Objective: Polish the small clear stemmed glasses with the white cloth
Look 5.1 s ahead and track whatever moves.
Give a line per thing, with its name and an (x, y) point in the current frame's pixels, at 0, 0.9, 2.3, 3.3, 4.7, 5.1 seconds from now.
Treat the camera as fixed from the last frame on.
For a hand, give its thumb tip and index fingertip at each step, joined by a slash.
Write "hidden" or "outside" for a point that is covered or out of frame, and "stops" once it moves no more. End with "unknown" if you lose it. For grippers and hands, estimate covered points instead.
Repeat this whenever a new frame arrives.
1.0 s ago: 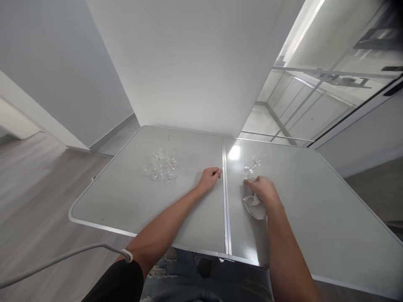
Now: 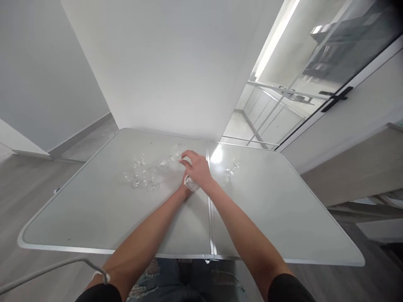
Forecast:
white cloth: (191, 184) (215, 192) (213, 174) (213, 173) (211, 172) (209, 174)
small clear stemmed glass: (176, 159) (199, 169) stops
right hand: (181, 160)/(181, 159) (209, 175)/(208, 173) (217, 177)/(221, 171) (213, 175)/(215, 159) (222, 168)/(215, 159) (222, 166)/(210, 161)

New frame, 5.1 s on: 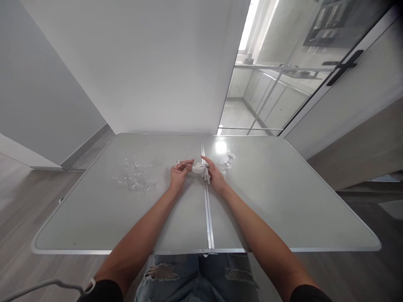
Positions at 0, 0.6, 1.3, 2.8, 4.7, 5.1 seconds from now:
white cloth: (201, 170) (203, 167) (208, 170) (205, 172) (215, 162) (214, 160)
small clear stemmed glass: (192, 166) (193, 165) (194, 166) (194, 167) (203, 165) (200, 165)
left hand: (192, 165)/(192, 162) (193, 166)/(193, 161) (192, 166)/(191, 162) (193, 166)/(192, 163) (199, 171)/(197, 162) (198, 169)/(199, 170)
right hand: (213, 161)/(203, 157) (204, 169)/(202, 158) (215, 161)/(212, 159) (209, 168)/(205, 157) (216, 162)/(217, 157) (219, 160)/(223, 150)

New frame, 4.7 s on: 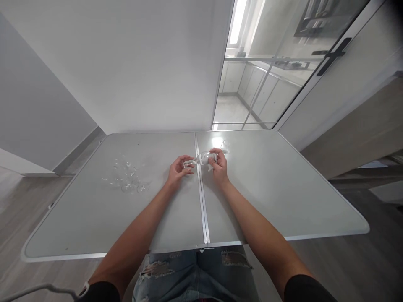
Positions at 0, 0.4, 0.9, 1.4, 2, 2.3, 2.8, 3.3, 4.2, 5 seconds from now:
white cloth: (207, 158) (207, 156) (205, 159) (203, 166) (203, 160) (203, 165) stops
small clear stemmed glass: (196, 161) (193, 162) (183, 154) (195, 161) (197, 165) hidden hidden hidden hidden hidden
left hand: (192, 168)/(190, 158) (191, 165)/(193, 167) (179, 161)/(182, 165) (190, 166)/(191, 171) (196, 175)/(194, 178) (196, 180)/(191, 181) stops
right hand: (208, 158)/(210, 152) (211, 155)/(215, 145) (212, 157)/(213, 160) (211, 164)/(207, 154) (208, 159)/(208, 156) (209, 165)/(210, 158) (210, 157)/(211, 156) (209, 164)/(211, 160) (208, 158)/(211, 156) (208, 158)/(209, 155)

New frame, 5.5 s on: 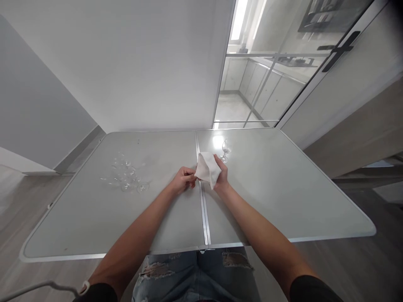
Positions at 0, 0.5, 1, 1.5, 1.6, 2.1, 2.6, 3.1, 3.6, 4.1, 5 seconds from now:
white cloth: (207, 169) (202, 162) (203, 162) (194, 167) (196, 167) (193, 172) (197, 177) (192, 175) (191, 172) (194, 170) (199, 166)
small clear stemmed glass: hidden (180, 150) (198, 158) (193, 161) (195, 157) (186, 162) (187, 162) (186, 161) (185, 162) (186, 161) (173, 157)
left hand: (198, 177)/(197, 182) (180, 158)/(184, 162) (196, 165)/(193, 168) (195, 166)/(194, 164) (193, 166)/(190, 159) (187, 164)/(187, 156) (184, 165)/(189, 157) (184, 163)/(188, 157) (186, 163)/(187, 155) (186, 163)/(189, 156) (168, 156)/(172, 148)
right hand: (215, 154)/(205, 161) (221, 153)/(205, 154) (221, 152)/(201, 152) (192, 167)/(192, 162) (194, 165)/(194, 163) (191, 172)/(191, 169) (194, 168)/(193, 174) (189, 169)/(189, 172) (192, 169)/(192, 167) unknown

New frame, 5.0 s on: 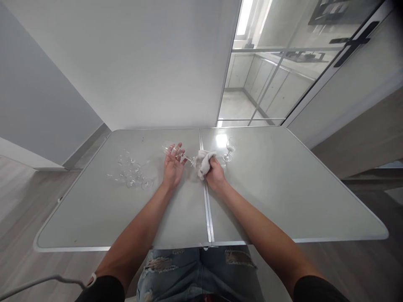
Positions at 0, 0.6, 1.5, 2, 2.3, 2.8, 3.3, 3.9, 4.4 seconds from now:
small clear stemmed glass: (178, 154) (185, 161) (182, 163) (179, 163) (178, 163) (184, 165) (187, 167) (186, 164) (183, 160)
left hand: (172, 153)/(176, 145) (198, 165)/(188, 153) (197, 163)/(192, 162) (195, 162)/(190, 161) (195, 162)/(191, 161) (200, 166)/(195, 164) (202, 168)/(198, 166) (202, 166)/(197, 165) (191, 159)/(187, 159)
right hand: (211, 154)/(204, 155) (203, 159)/(199, 157) (207, 157)/(200, 155) (201, 160)/(196, 158) (201, 159)/(194, 158) (204, 158)/(197, 158) (206, 157)/(196, 159) (209, 155)/(200, 157) (208, 154)/(201, 159)

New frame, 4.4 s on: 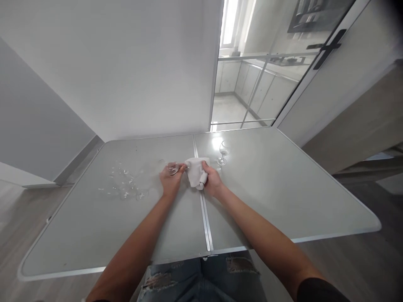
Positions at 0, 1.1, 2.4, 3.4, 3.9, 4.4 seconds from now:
white cloth: (196, 173) (237, 166) (241, 171) (198, 190) (157, 207) (177, 189)
small clear stemmed glass: (174, 169) (251, 162) (235, 153) (211, 165) stops
small clear stemmed glass: (139, 190) (139, 190) (139, 190) (139, 190) (139, 190) (163, 171)
left hand: (185, 166)/(180, 166) (192, 171)/(187, 162) (193, 170)/(192, 169) (189, 169)/(192, 176) unknown
right hand: (202, 160)/(195, 166) (229, 152)/(228, 144) (233, 159)/(234, 159) unknown

